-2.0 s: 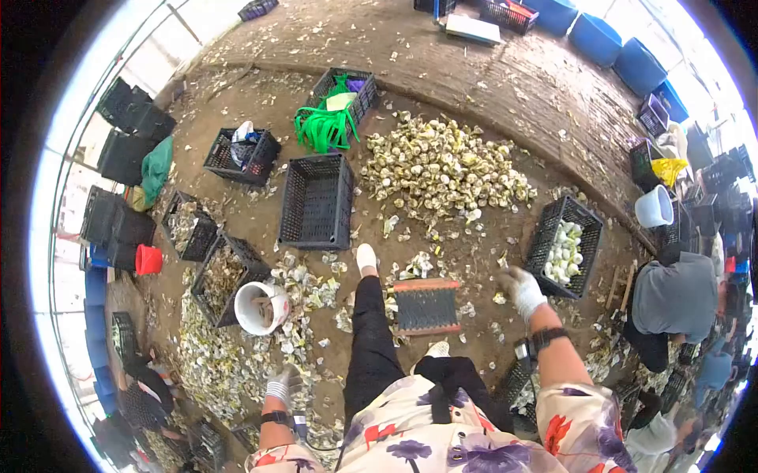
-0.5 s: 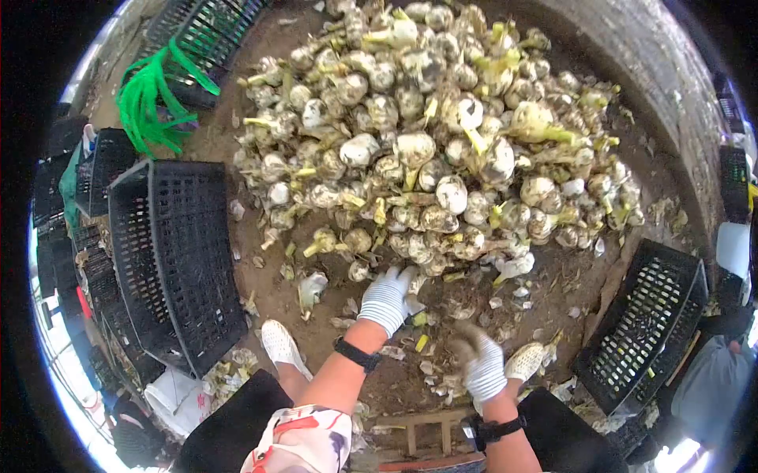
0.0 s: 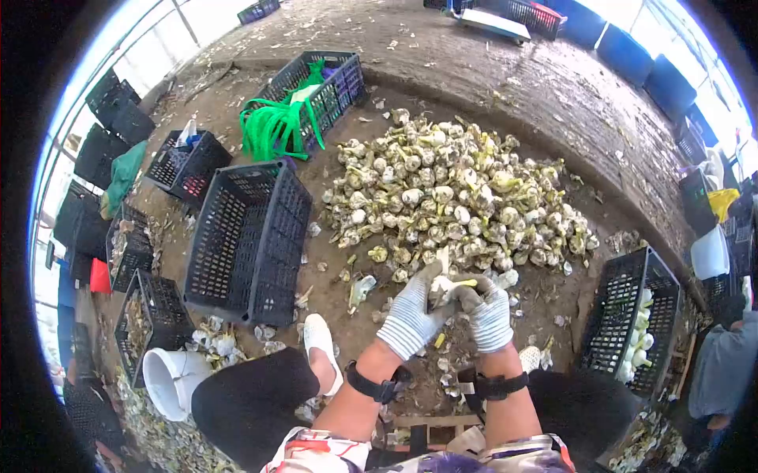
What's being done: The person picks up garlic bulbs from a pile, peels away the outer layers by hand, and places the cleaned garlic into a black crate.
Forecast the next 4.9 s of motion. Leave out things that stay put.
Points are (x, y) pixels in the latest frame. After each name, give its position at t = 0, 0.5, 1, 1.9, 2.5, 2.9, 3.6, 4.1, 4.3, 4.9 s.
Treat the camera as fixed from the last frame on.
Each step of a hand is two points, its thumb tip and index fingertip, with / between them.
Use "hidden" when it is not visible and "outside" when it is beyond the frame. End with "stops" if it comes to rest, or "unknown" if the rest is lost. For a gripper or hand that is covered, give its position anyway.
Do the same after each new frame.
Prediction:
garlic bulb: (443, 287) (445, 381) (474, 379) (482, 387) (473, 396) (488, 393) (490, 394) (485, 389) (487, 393) (463, 380)
left hand: (451, 309)/(438, 269) (448, 399)/(438, 365) (479, 406)/(468, 364) (476, 406)/(470, 384) (461, 385)/(459, 381) (432, 375)/(431, 370) (473, 385)/(475, 379) (462, 395)/(448, 362) (498, 402)/(491, 372) (469, 378)/(469, 369)
right hand: (460, 290)/(456, 282) (460, 379)/(456, 367) (489, 385)/(485, 379) (478, 396)/(482, 373) (470, 402)/(473, 382) (500, 404)/(485, 373) (485, 398)/(477, 371) (491, 402)/(473, 377) (490, 404)/(467, 384) (473, 392)/(474, 377)

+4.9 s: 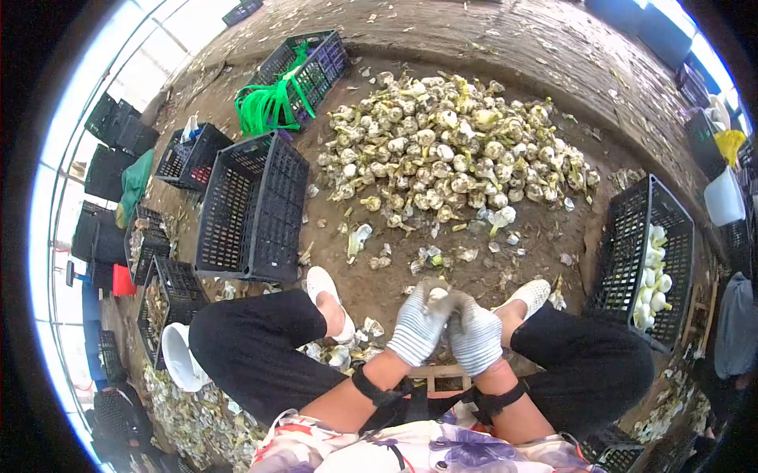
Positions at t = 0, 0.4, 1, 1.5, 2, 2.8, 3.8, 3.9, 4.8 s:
garlic bulb: (438, 297) (444, 292) (276, 175) hidden hidden hidden hidden hidden hidden
garlic bulb: hidden hidden hidden (467, 218) (463, 298) (434, 300) (451, 310) stops
left hand: (445, 295)/(447, 288) (406, 268)/(404, 253) (444, 201)/(428, 171) (470, 227)/(470, 202) (461, 321)/(457, 283) (432, 309)/(428, 280) (434, 320)/(428, 306) (434, 322)/(430, 310) (431, 308)/(429, 305)
right hand: (455, 316)/(453, 296) (457, 301)/(457, 294) (459, 280)/(451, 269) (493, 257)/(496, 248) (466, 287)/(465, 278) (452, 302)/(449, 293) (446, 322)/(449, 296) (445, 321)/(451, 297) (448, 328)/(452, 303)

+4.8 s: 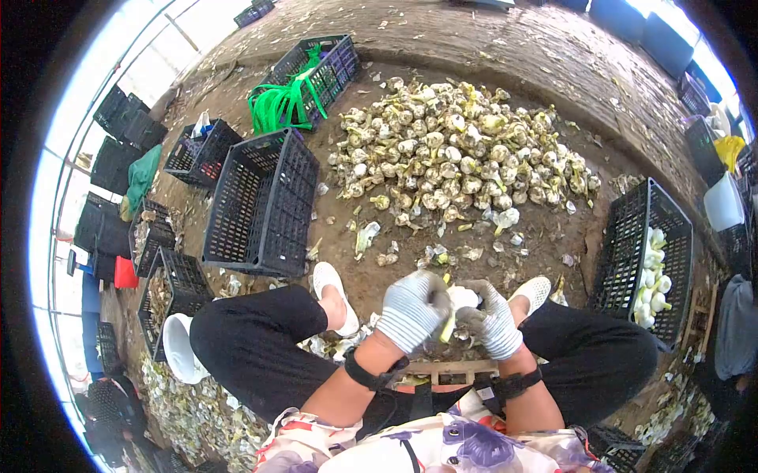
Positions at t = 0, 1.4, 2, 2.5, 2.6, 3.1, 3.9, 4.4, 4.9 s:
garlic bulb: (462, 300) (281, 187) hidden hidden hidden hidden hidden hidden hidden
garlic bulb: hidden hidden (490, 158) (469, 269) (469, 273) (462, 284) (442, 288) (442, 287) (451, 286)
left hand: (441, 293)/(439, 289) (344, 193)/(360, 186) (501, 170)/(490, 160) (468, 288)/(461, 252) (468, 293)/(464, 253) (473, 307)/(465, 263) (452, 296)/(437, 266) (454, 290)/(446, 267) (461, 312)/(443, 259)
right hand: (457, 313)/(461, 290) (471, 270)/(461, 271) (488, 263)/(483, 260) (485, 267)/(481, 265) (486, 268)/(482, 265) (479, 285)/(476, 278) (461, 289)/(463, 280) (458, 302)/(455, 292) (449, 303)/(445, 279)

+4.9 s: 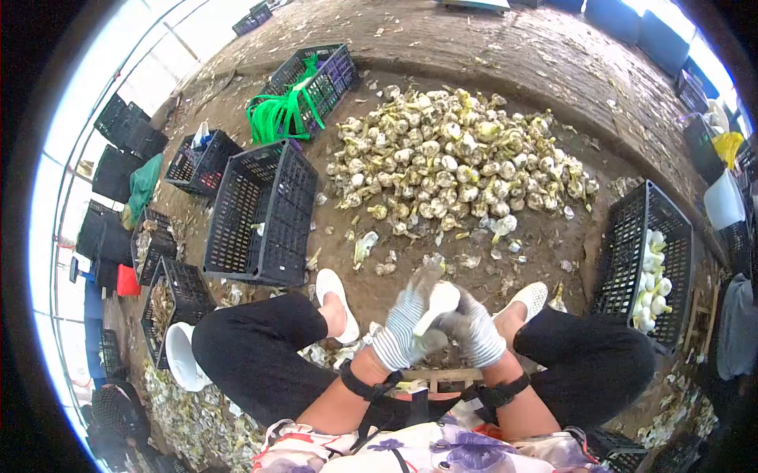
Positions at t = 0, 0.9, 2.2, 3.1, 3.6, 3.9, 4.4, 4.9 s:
garlic bulb: (443, 298) (440, 302) (465, 296) hidden hidden hidden hidden hidden
garlic bulb: hidden hidden hidden (499, 177) (481, 270) (469, 291) (447, 296) (409, 289)
left hand: (452, 324)/(434, 272) (418, 292)/(418, 288) (482, 316)/(477, 276) (511, 197)/(510, 177) (482, 287)/(482, 250) (470, 309)/(469, 268) (442, 300)/(443, 274) (393, 280)/(414, 262)
right hand: (441, 314)/(438, 291) (448, 320)/(439, 301) (467, 310)/(457, 301) (485, 273)/(479, 270) (494, 270)/(493, 266) (478, 280)/(478, 278) (469, 300)/(464, 291) (438, 326)/(444, 302)

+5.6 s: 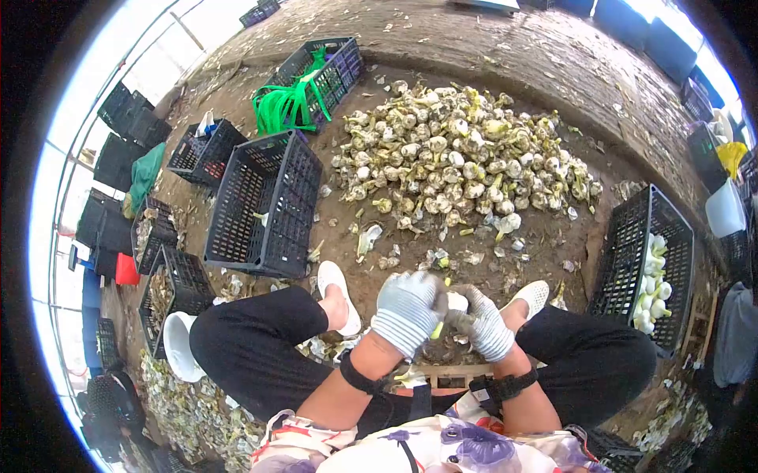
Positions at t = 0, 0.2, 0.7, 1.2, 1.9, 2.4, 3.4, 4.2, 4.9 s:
garlic bulb: (454, 305) (449, 310) (445, 284) (383, 239) hidden hidden (272, 188) stops
garlic bulb: hidden hidden hidden hidden (507, 207) (474, 270) (436, 297) (449, 294) (448, 305)
left hand: (436, 295)/(436, 288) (427, 286)/(426, 285) (381, 249)/(384, 245) (381, 236)/(389, 229) (523, 212)/(519, 204) (508, 241)/(506, 226) (428, 290)/(436, 278) (436, 299)/(422, 265) (427, 299)/(426, 295)
right hand: (448, 313)/(451, 294) (450, 322)/(451, 295) (453, 300)/(444, 289) (465, 288)/(452, 286) (494, 269)/(488, 266) (503, 272)/(495, 274) (460, 298)/(457, 290) (448, 299)/(447, 277) (453, 320)/(446, 289)

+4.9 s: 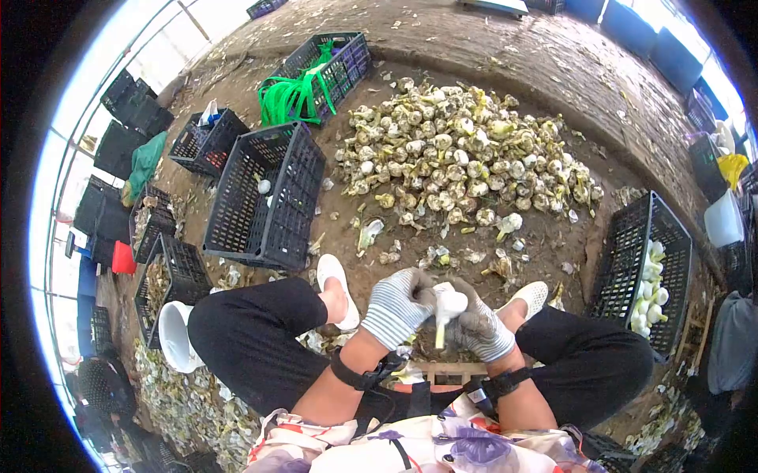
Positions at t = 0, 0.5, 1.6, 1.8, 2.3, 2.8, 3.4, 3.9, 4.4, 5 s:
garlic bulb: (449, 302) (467, 294) (271, 184) stops
garlic bulb: (502, 267) (502, 267) (502, 267) (502, 256) (471, 260) (471, 292) (435, 294) (414, 289) (454, 288) (461, 294)
left hand: (432, 293)/(431, 290) (401, 296)/(392, 275) (479, 249)/(482, 216) (504, 277)/(514, 260) (483, 267)/(473, 237) (470, 312)/(480, 273) (428, 281)/(438, 266) (414, 275)/(418, 258) (437, 293)/(435, 268) (445, 295)/(441, 284)
right hand: (457, 315)/(451, 284) (464, 296)/(449, 282) (490, 268)/(480, 267) (516, 265)/(507, 264) (489, 268)/(491, 259) (486, 278)/(481, 273) (461, 304)/(460, 292) (479, 269)/(477, 269) (451, 300)/(454, 278) (464, 308)/(461, 280)

